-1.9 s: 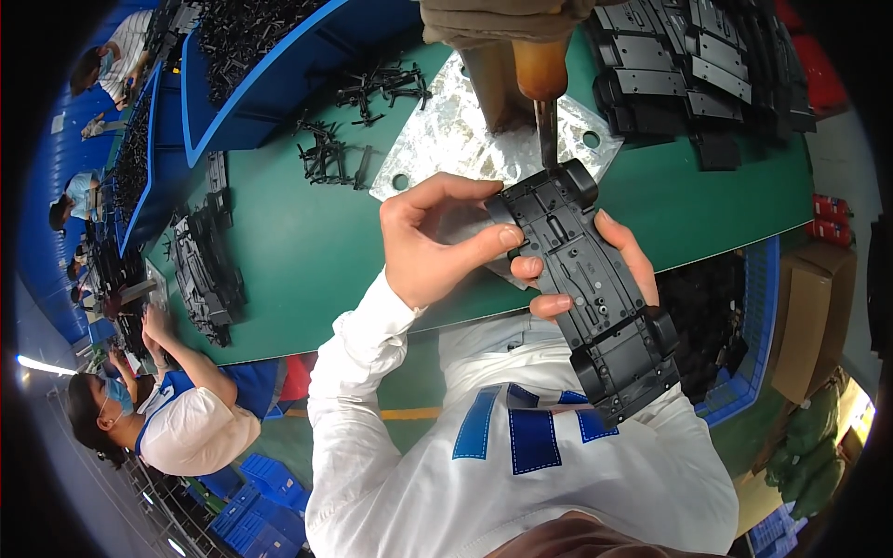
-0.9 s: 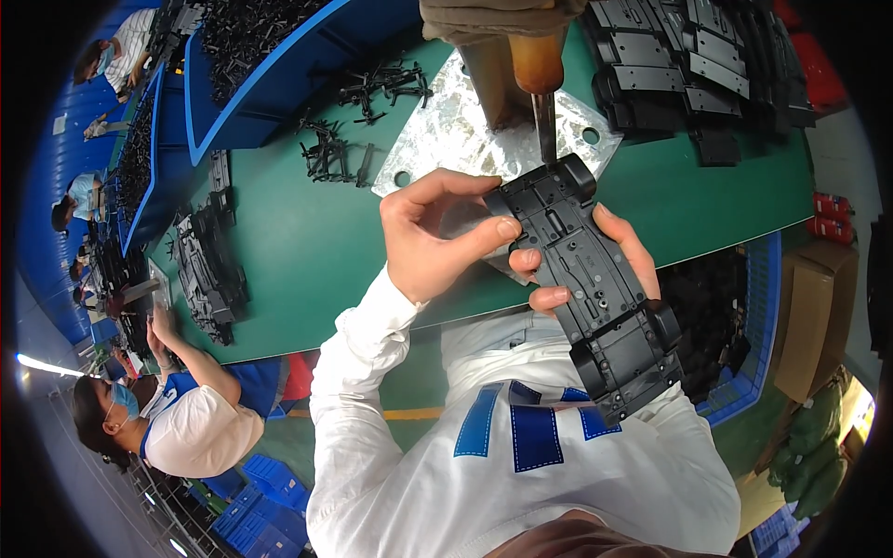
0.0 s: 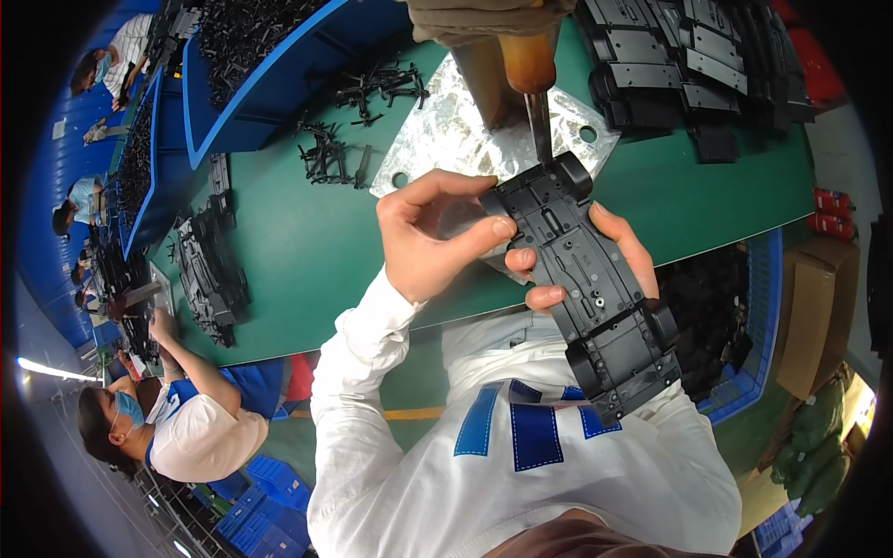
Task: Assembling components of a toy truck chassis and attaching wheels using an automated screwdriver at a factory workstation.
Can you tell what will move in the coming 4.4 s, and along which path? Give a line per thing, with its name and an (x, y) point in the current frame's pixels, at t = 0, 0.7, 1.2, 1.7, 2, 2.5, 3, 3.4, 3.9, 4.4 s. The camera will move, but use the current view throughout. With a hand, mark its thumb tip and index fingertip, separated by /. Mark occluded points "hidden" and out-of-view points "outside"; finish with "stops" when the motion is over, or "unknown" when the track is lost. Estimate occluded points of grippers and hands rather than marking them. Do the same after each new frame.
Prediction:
black toy truck chassis: (580, 283) (578, 283) (578, 283) (578, 284) (584, 278) (602, 265) stops
left hand: (499, 226)/(488, 187) (504, 226)/(489, 185) (502, 227)/(489, 185) (501, 229)/(487, 186) (511, 229)/(497, 188) (533, 212)/(518, 170) stops
right hand: (590, 199)/(525, 206) (588, 202)/(522, 207) (589, 202)/(523, 209) (590, 202)/(518, 207) (593, 201)/(531, 205) (621, 190)/(560, 184) (623, 190)/(557, 187) (625, 185)/(565, 180) stops

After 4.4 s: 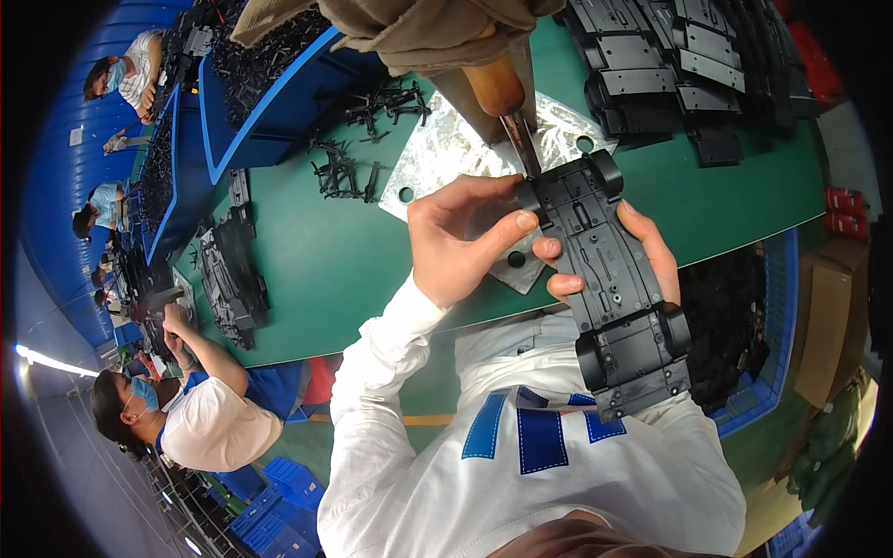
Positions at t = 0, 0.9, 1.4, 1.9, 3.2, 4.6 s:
black toy truck chassis: (603, 279) (601, 278) (604, 279) (601, 278) (587, 261) (590, 247)
right hand: (621, 197)/(560, 196) (620, 197)/(559, 197) (623, 197)/(560, 197) (622, 195)/(559, 197) (601, 187)/(546, 186) (605, 169)/(534, 173)

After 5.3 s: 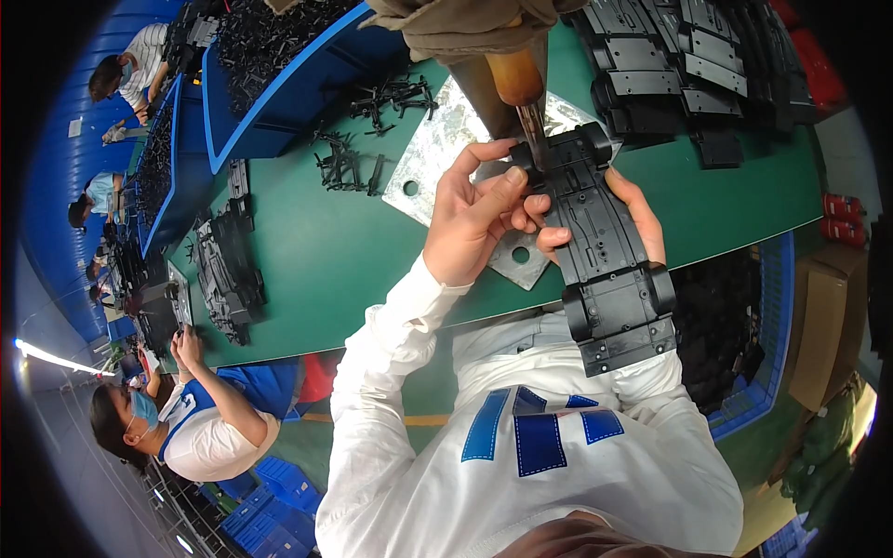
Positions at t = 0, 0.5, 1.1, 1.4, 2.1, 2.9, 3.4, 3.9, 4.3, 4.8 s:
black toy truck chassis: (596, 243) (596, 244) (597, 242) (597, 242) (598, 242) (597, 244) (582, 261) (571, 263) (558, 265) (549, 261)
right hand: (612, 168)/(541, 169) (612, 166)/(542, 165) (612, 164)/(541, 167) (612, 165)/(541, 168) (611, 164)/(541, 166) (608, 170)/(542, 173) (593, 192)/(531, 195) (587, 194)/(525, 197) (586, 204)/(518, 211) (581, 210)/(518, 213)

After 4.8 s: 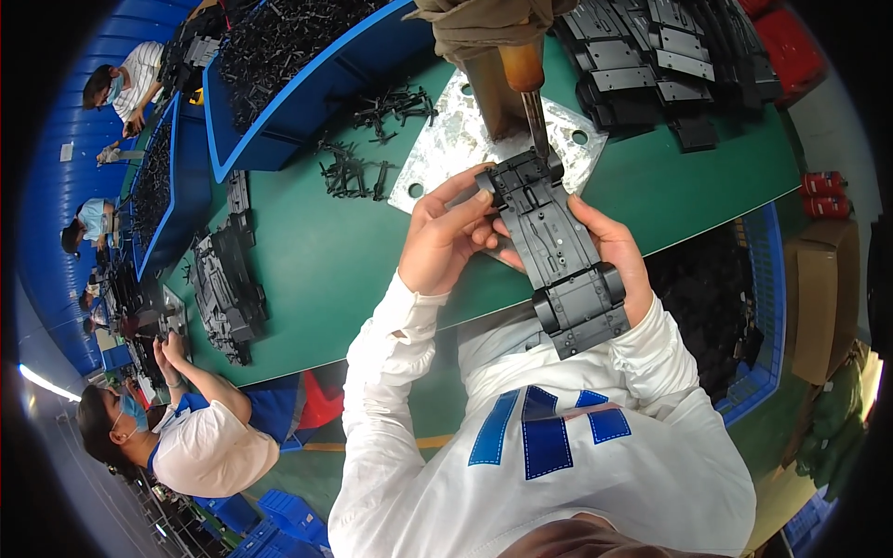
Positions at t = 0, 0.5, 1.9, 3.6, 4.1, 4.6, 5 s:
left hand: (485, 193)/(494, 169) (483, 176)/(493, 155) stops

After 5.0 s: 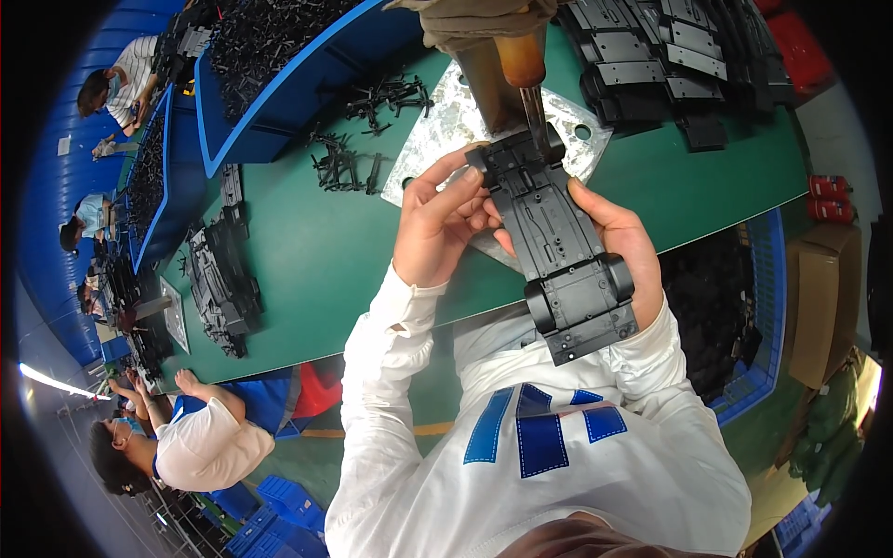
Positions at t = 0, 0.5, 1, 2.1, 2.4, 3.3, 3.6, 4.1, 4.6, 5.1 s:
black toy truck chassis: (551, 239) (551, 239) (577, 275) (585, 363) (583, 369) (498, 373) (489, 356) (488, 352) (485, 344) (308, 326)
left hand: (472, 173)/(485, 151) (471, 174)/(484, 151) (506, 219)/(513, 191) (524, 391)/(515, 302) (520, 401)/(511, 322) (444, 367)/(428, 338) (433, 340)/(414, 305) (422, 323)/(406, 286) (436, 309)/(470, 250) (285, 330)/(296, 287)

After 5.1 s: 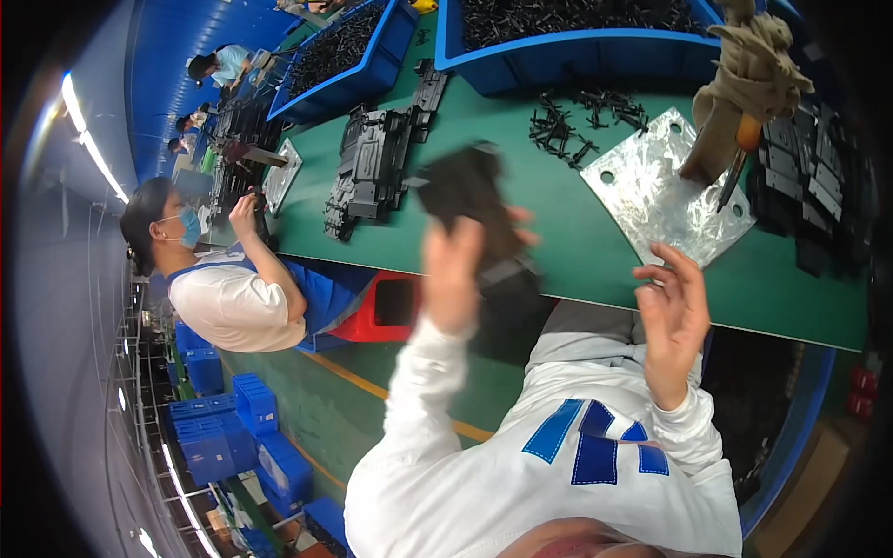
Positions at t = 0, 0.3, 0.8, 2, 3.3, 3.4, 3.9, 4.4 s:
black toy truck chassis: (477, 230) (317, 133) (356, 166) (347, 171) stops
black toy truck chassis: hidden hidden hidden (844, 146) hidden (860, 255) (712, 346) (658, 338)
small black plastic clip: hidden hidden hidden hidden hidden hidden (561, 195) (575, 232)
left hand: (469, 215)/(486, 193) (316, 146)/(305, 140) (358, 143)/(336, 130) (507, 206)/(511, 190) (579, 157)/(563, 148) (571, 156)/(559, 148) (544, 197)/(552, 185) (561, 242)/(568, 229)
right hand: (643, 292)/(663, 243) (785, 287)/(798, 263) (788, 539)/(747, 541) (835, 164)/(851, 163) unknown

